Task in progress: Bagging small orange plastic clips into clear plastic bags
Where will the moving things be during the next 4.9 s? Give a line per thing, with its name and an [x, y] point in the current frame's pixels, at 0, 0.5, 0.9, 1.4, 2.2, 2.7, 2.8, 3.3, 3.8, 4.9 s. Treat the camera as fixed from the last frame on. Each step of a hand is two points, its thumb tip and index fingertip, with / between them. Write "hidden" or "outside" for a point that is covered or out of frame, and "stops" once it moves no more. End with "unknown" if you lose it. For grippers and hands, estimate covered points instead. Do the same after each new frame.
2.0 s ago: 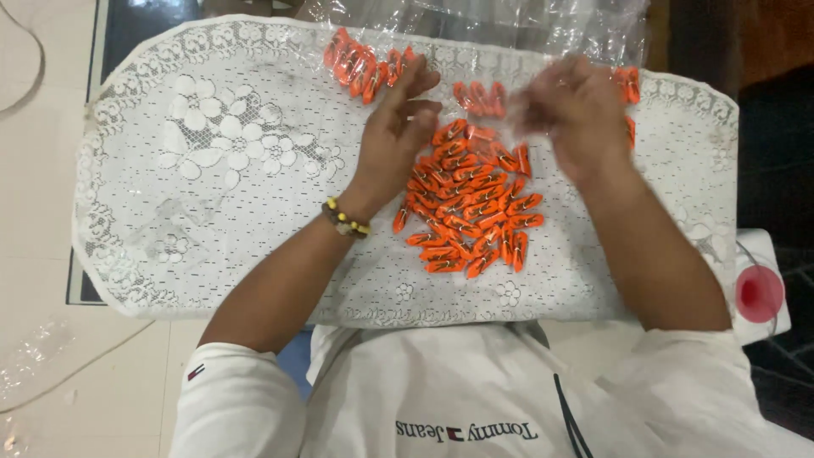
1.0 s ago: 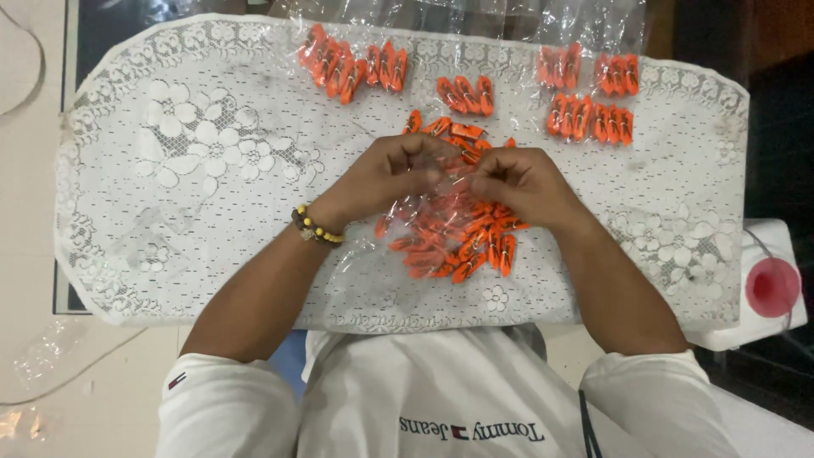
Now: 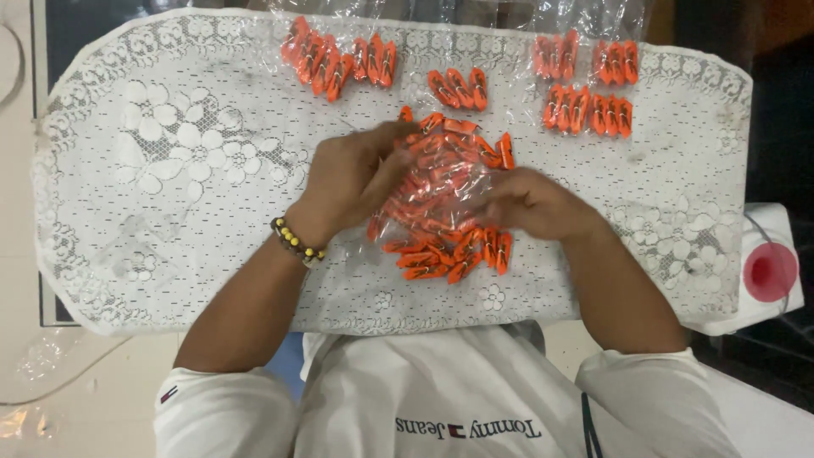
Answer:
clear plastic bag: [420, 204] [432, 204] [437, 183] [453, 186] [446, 142] [438, 149] [437, 151] [441, 157] [442, 165] [437, 173]
orange plastic clip: [505, 150] [505, 150] [505, 150] [505, 150] [513, 148] [525, 123] [517, 133] [499, 153] [480, 164] [477, 170]
left hand: [411, 153]/[416, 125] [400, 145]/[404, 126] [400, 138]/[399, 123] [428, 176]/[424, 134] [400, 141]/[385, 91] [409, 152]/[396, 101] [410, 153]/[397, 102] [413, 159]/[403, 110] [413, 167]/[402, 115] [413, 169]/[400, 116]
right hand: [490, 213]/[460, 214] [521, 204]/[489, 233] [481, 217]/[467, 218] [531, 185]/[498, 164] [516, 167]/[523, 148] [535, 129]/[529, 109] [528, 136]/[526, 111] [505, 154]/[501, 132] [494, 161]/[486, 143] [485, 181]/[484, 171]

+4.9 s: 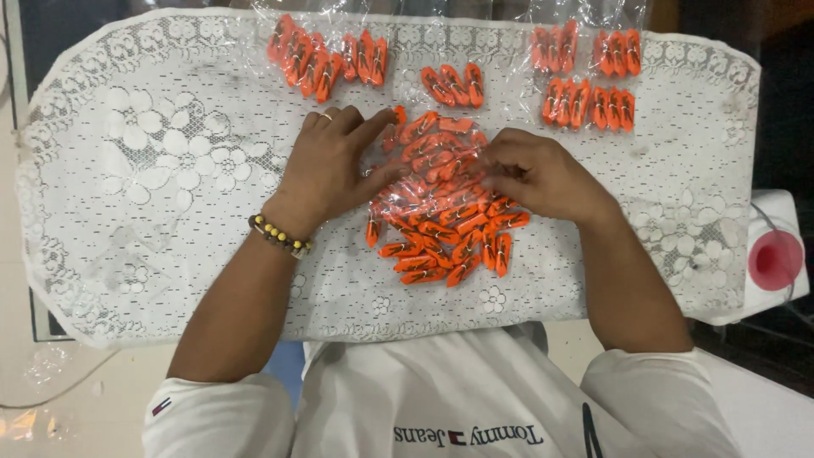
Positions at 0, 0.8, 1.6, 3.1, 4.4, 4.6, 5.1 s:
clear plastic bag: [432, 176] [431, 163] [452, 143] [458, 162] [467, 134] [469, 134] [475, 127]
orange plastic clip: [473, 172] [476, 170] [513, 170] [513, 175] [466, 179] [424, 193] [421, 180]
left hand: [407, 172]/[393, 117] [393, 150]/[388, 108] [258, 86]/[362, 78] [306, 123]/[447, 134] [406, 191]/[445, 153] [405, 191]/[440, 152] [401, 181]/[434, 147]
right hand: [482, 182]/[480, 171] [481, 183]/[485, 169] [532, 179]/[539, 157] [554, 182]/[554, 138] [566, 156]/[581, 139] [559, 134]/[569, 134] [591, 117]/[589, 113]

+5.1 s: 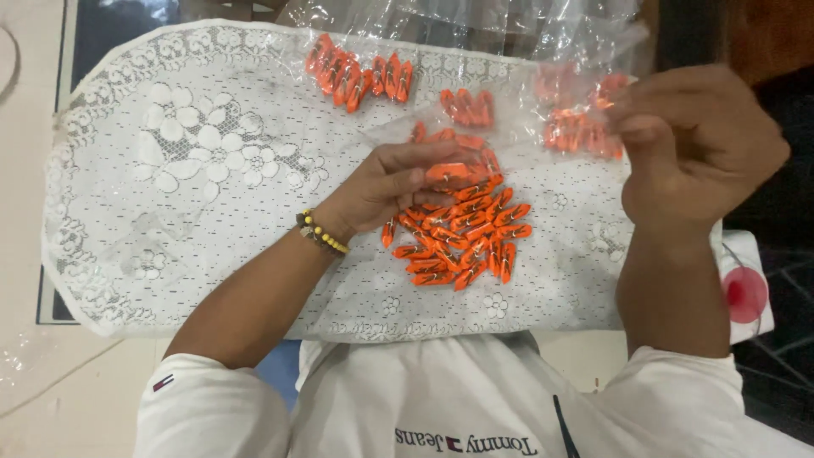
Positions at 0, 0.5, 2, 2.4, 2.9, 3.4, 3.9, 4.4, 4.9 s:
clear plastic bag: [502, 127] [515, 128] [528, 113] [527, 123] [523, 129] [505, 144] [508, 158] [505, 162] [523, 165]
orange plastic clip: [450, 173] [448, 171] hidden hidden hidden [428, 182] [434, 189] [432, 189] [438, 192]
orange plastic clip: [490, 160] [490, 160] [640, 93] [636, 105] [612, 114] [575, 145] [552, 154] [554, 163] [486, 180]
left hand: [429, 176]/[459, 148] [444, 170]/[449, 162] [432, 154]/[440, 145] [439, 162]/[447, 151] [434, 159]/[444, 151] [427, 162]/[438, 160] [437, 170]/[451, 160] [429, 167]/[447, 148] [436, 169]/[463, 159]
right hand: [609, 115]/[603, 118] [626, 86]/[615, 96] [639, 105]/[650, 82] [633, 112]/[645, 85] [617, 126]/[608, 102] [588, 145]/[586, 127] [562, 161]/[565, 135] [583, 162]/[574, 139] [616, 149]/[593, 145]

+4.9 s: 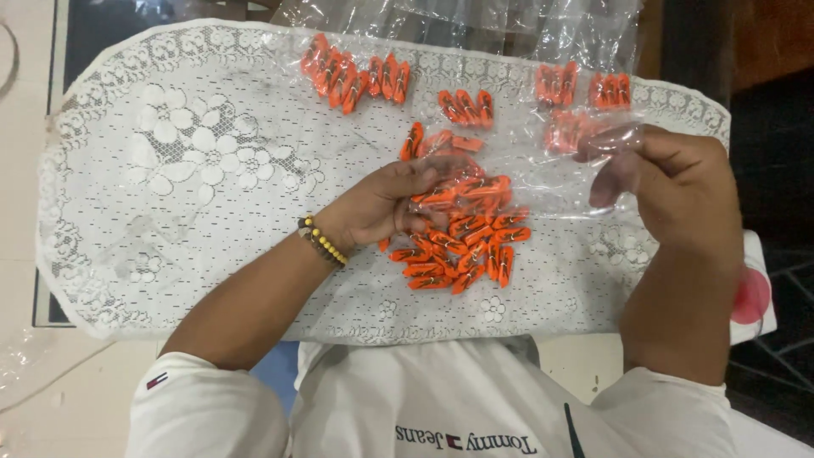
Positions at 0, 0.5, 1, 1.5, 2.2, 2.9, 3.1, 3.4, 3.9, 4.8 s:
clear plastic bag: [521, 172] [522, 157] [524, 161] [492, 119] [484, 115] [491, 122] [492, 122] [492, 126] [493, 128] [488, 141]
orange plastic clip: [435, 198] [439, 197] [445, 201] [417, 162] [412, 157] [410, 164] [411, 165] [413, 169] stops
orange plastic clip: [483, 188] [466, 179] [448, 182] [417, 145] [410, 145] [410, 150] [411, 152] [415, 156] stops
orange plastic clip: [500, 203] [500, 203] [500, 203] [500, 203] [514, 196] [599, 122] [591, 124] [595, 128] [599, 130] [567, 144]
left hand: [433, 176]/[461, 164] [437, 178]/[459, 162] [435, 182]/[454, 163] [396, 133]/[422, 125] [387, 124]/[415, 122] [393, 131]/[411, 132] [397, 133]/[415, 133] stops
right hand: [615, 157]/[592, 152] [702, 130]/[597, 151] [630, 215]/[613, 135] [571, 151]/[559, 143] [520, 203]/[523, 181] [589, 138]/[607, 100] [589, 139]/[609, 113] [604, 135]/[605, 124] [614, 134]/[609, 122] [584, 147]/[582, 135]

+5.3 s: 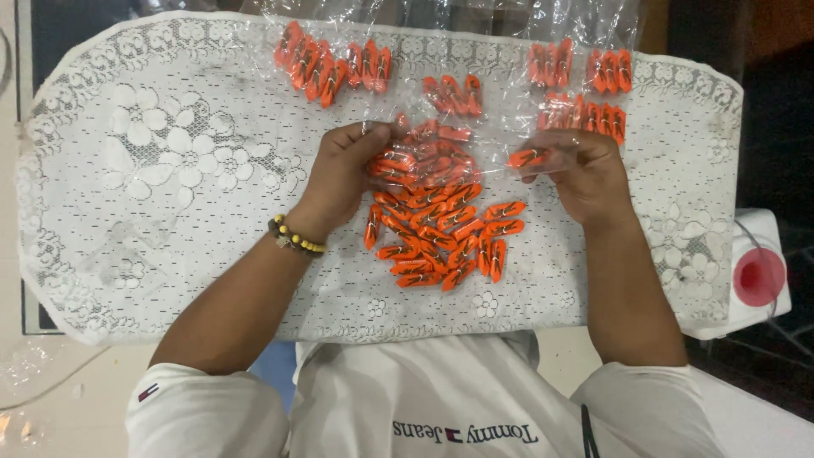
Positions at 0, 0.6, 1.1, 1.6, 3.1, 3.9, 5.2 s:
clear plastic bag: [471, 150] [470, 148] [465, 156] [465, 161] [491, 105] [519, 100] [456, 112]
orange plastic clip: [392, 174] [394, 174] [391, 177] [391, 180] [409, 166] [462, 178] [459, 186]
orange plastic clip: [396, 160] [397, 160] [395, 164] [394, 166] [397, 160] [450, 171] [441, 185]
orange plastic clip: [530, 158] [534, 136] [520, 140] [511, 162] [415, 124] [448, 139] hidden
left hand: [387, 131]/[403, 131] [389, 133]/[403, 129] [387, 135]/[401, 137] [388, 138]/[405, 123] [383, 137]/[413, 126] [434, 177]/[431, 134] [434, 182]/[431, 171]
right hand: [547, 154]/[538, 143] [550, 146]/[552, 128] [536, 148]/[539, 131] [537, 153]/[529, 147] [469, 196]/[463, 163] [474, 148]/[458, 138] [457, 184]/[466, 129]

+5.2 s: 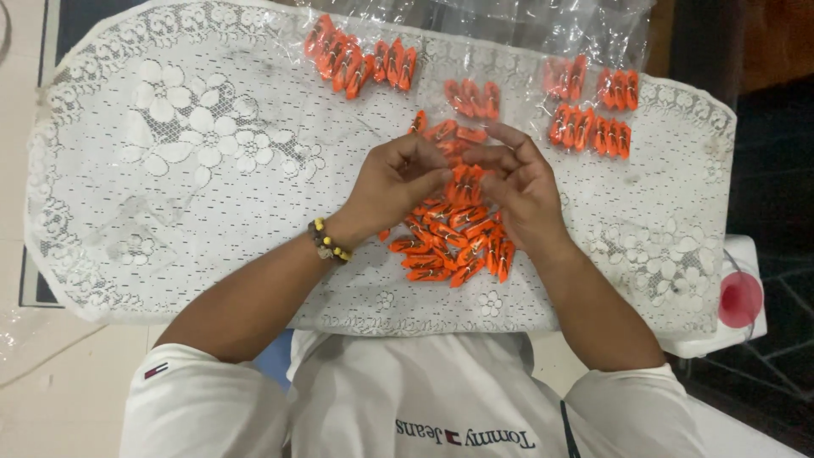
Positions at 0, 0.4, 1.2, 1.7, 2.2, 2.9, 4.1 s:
clear plastic bag: [477, 114] [482, 126] [319, 69] [343, 76] stops
orange plastic clip: [476, 186] [431, 165] [319, 114] [347, 136] stops
orange plastic clip: [458, 183] [413, 162] [303, 110] [334, 131] stops
orange plastic clip: hidden hidden [287, 106] [320, 125] stops
left hand: [454, 179]/[451, 168] [456, 188]/[460, 177] [278, 82]/[278, 81] [318, 104]/[284, 66] outside [361, 24]/[370, 18] [469, 173]/[462, 169]
right hand: [477, 182]/[488, 130] [458, 206]/[474, 141] [521, 153]/[540, 113] [545, 140]/[563, 104] [508, 150]/[521, 120] [500, 160]/[508, 131] [536, 172]/[488, 177]

